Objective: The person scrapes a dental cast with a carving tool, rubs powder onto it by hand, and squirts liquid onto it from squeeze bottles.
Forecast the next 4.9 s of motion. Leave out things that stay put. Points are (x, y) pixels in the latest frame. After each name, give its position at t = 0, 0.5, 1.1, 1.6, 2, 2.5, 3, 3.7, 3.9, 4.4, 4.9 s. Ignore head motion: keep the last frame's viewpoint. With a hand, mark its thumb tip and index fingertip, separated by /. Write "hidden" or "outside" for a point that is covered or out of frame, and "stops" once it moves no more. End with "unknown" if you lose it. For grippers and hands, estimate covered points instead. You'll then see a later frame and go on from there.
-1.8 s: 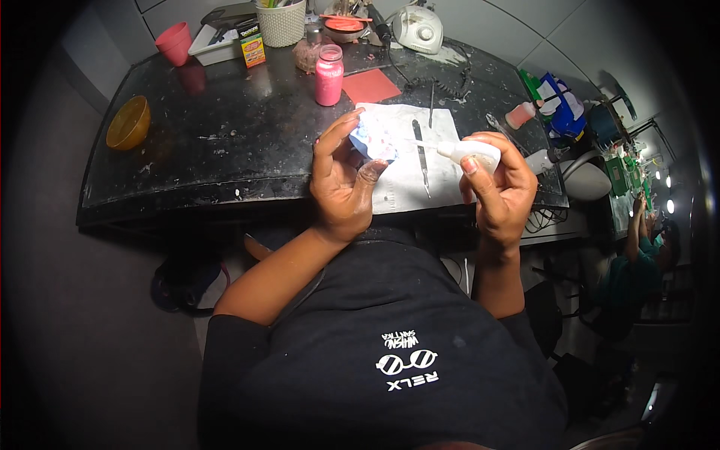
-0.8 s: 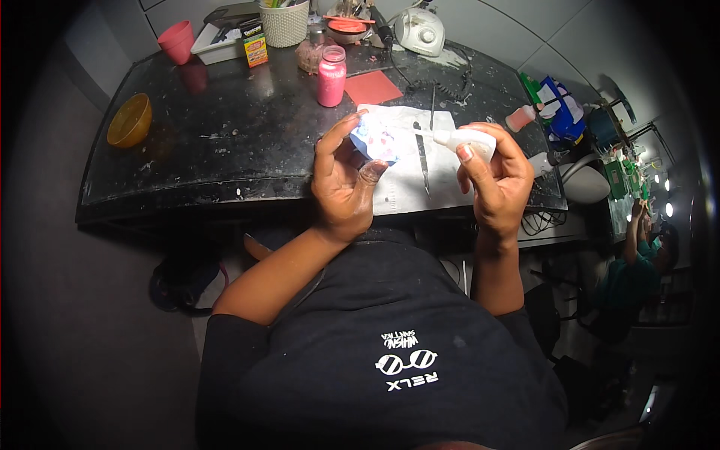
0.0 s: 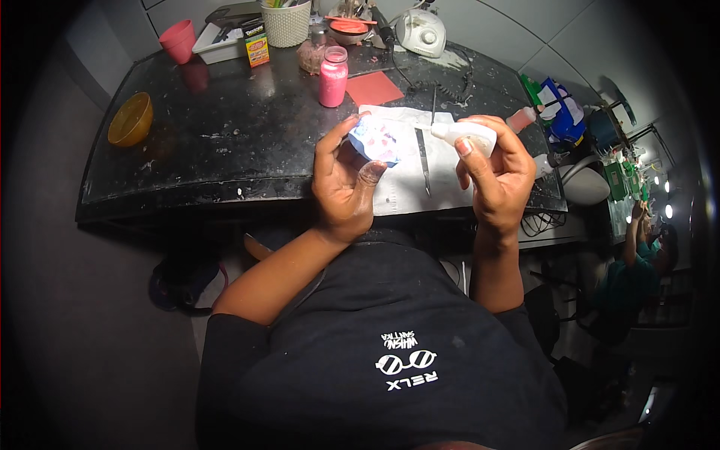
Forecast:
blue dental cast with pink acrylic: (375, 141) (371, 141) (369, 140) (364, 140) (362, 141) (360, 141) (360, 142) (359, 141) (359, 141) (362, 140) hidden
white squeeze bottle with long nozzle: (468, 136) (467, 136) (466, 140) (462, 145) (457, 145) (453, 145) (450, 144) (445, 141) (445, 138) (450, 136) (451, 144)
left hand: (387, 161)/(352, 115) (384, 159)/(350, 115) (376, 157)/(346, 113) (373, 154)/(338, 122) (374, 153)/(335, 125) stops
right hand: (460, 140)/(465, 122) (460, 140)/(463, 122) (458, 144)/(463, 123) (455, 154)/(459, 128) (450, 155)/(455, 127) (446, 157)/(451, 128) (443, 153)/(448, 126) (436, 150)/(442, 124) (436, 148)/(443, 121) (441, 145)/(448, 119) (440, 155)/(448, 126)

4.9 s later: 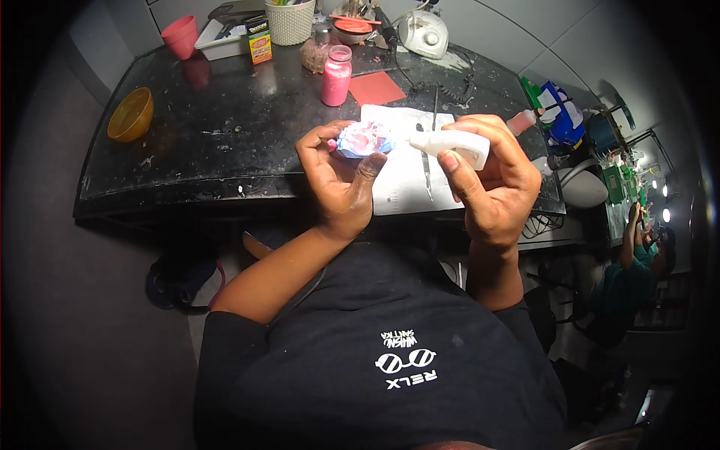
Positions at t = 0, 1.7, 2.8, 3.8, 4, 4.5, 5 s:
white squeeze bottle with long nozzle: (454, 145) (490, 158) (488, 138) (475, 121) (475, 119) stops
right hand: (443, 156)/(452, 127) (481, 163)/(491, 141) (479, 144)/(488, 122) (467, 128)/(477, 104) (465, 127)/(476, 103) (462, 129)/(472, 102) (467, 123)/(475, 95)

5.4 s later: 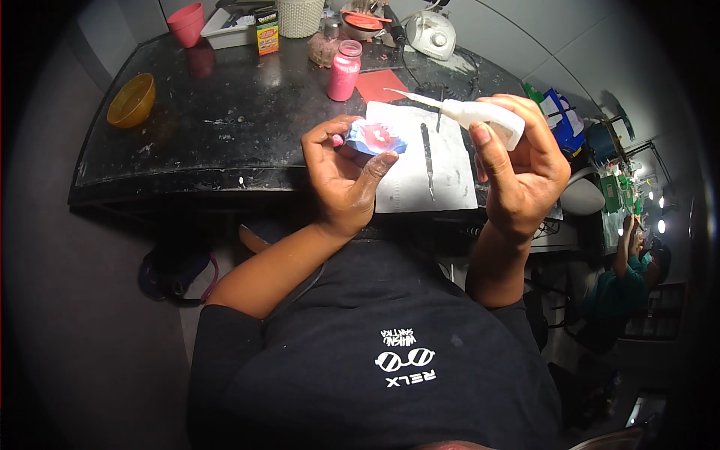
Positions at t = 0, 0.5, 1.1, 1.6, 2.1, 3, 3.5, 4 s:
white squeeze bottle with long nozzle: (486, 118) (488, 118) (503, 158) (506, 154) (507, 152) (502, 146) stops
right hand: (476, 125)/(488, 101) (479, 126)/(491, 103) (492, 164)/(506, 141) (496, 158)/(510, 136) (498, 156)/(511, 134) (492, 151)/(505, 128) stops

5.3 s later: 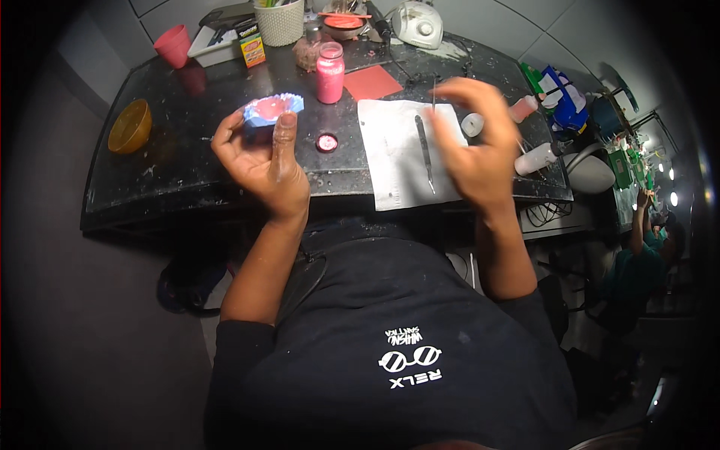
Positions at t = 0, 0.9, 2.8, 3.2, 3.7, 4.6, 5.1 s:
blue dental cast with pink acrylic: (272, 109) (281, 118) (289, 115) stops
left hand: (287, 112)/(245, 108) (304, 127)/(245, 118) (319, 126)/(256, 112) stops
right hand: (433, 111)/(445, 91) (339, 134)/(340, 131) (309, 52)/(305, 34) (313, 92)/(315, 78) (311, 85)/(313, 70) (278, 52)/(293, 39) (293, 58)/(289, 33)

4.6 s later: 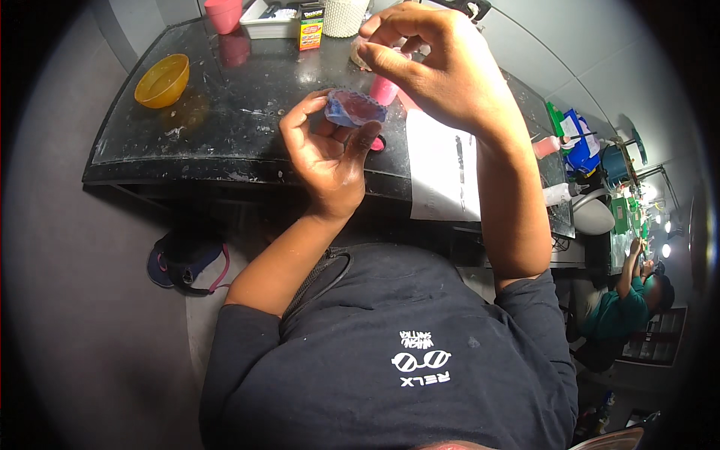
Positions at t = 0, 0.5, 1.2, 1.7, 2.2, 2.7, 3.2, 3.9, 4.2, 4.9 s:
right hand: (371, 44)/(382, 36) (378, 55)/(380, 29) (386, 139)/(386, 131) (380, 136)/(385, 135) (401, 123)/(403, 119) (411, 37)/(425, 42) (383, 1)/(411, 9) (371, 44)/(389, 35) (366, 45)/(391, 7) (388, 61)/(401, 60)

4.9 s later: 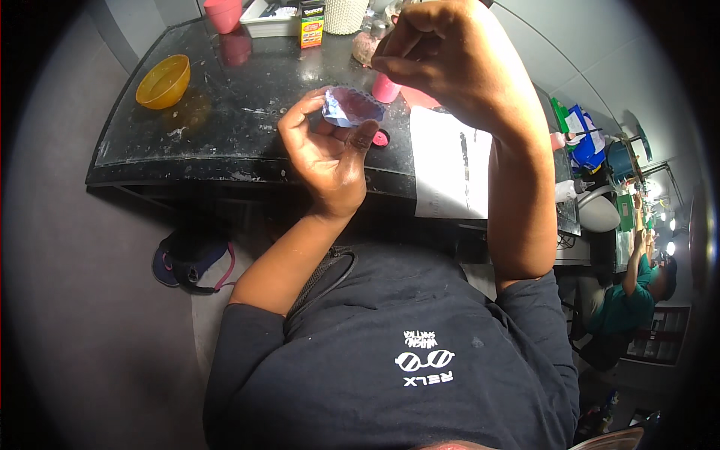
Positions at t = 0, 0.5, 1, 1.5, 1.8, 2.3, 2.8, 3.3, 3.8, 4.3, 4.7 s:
blue dental cast with pink acrylic: (352, 107) (351, 106) (349, 106) (340, 113) (335, 116) (341, 112) (344, 110) (349, 107) (350, 109) (346, 119) (351, 132)
left hand: (377, 125)/(316, 97) (377, 123)/(318, 96) (375, 123)/(315, 96) (357, 125)/(306, 97) (353, 126)/(305, 98) (358, 122)/(306, 97) (368, 122)/(309, 98) (372, 124)/(311, 98) (374, 123)/(315, 98) (361, 140)/(306, 108) (377, 161)/(307, 126)
right hand: (388, 57)/(401, 56) (394, 72)/(415, 68) (379, 73)/(399, 57) (375, 63)/(381, 58) (354, 73)/(362, 67) (351, 70)/(360, 58) (361, 84)/(371, 68) (390, 79)/(405, 73) (360, 89)/(371, 69) (437, 134)/(453, 139) (444, 140)/(463, 139)

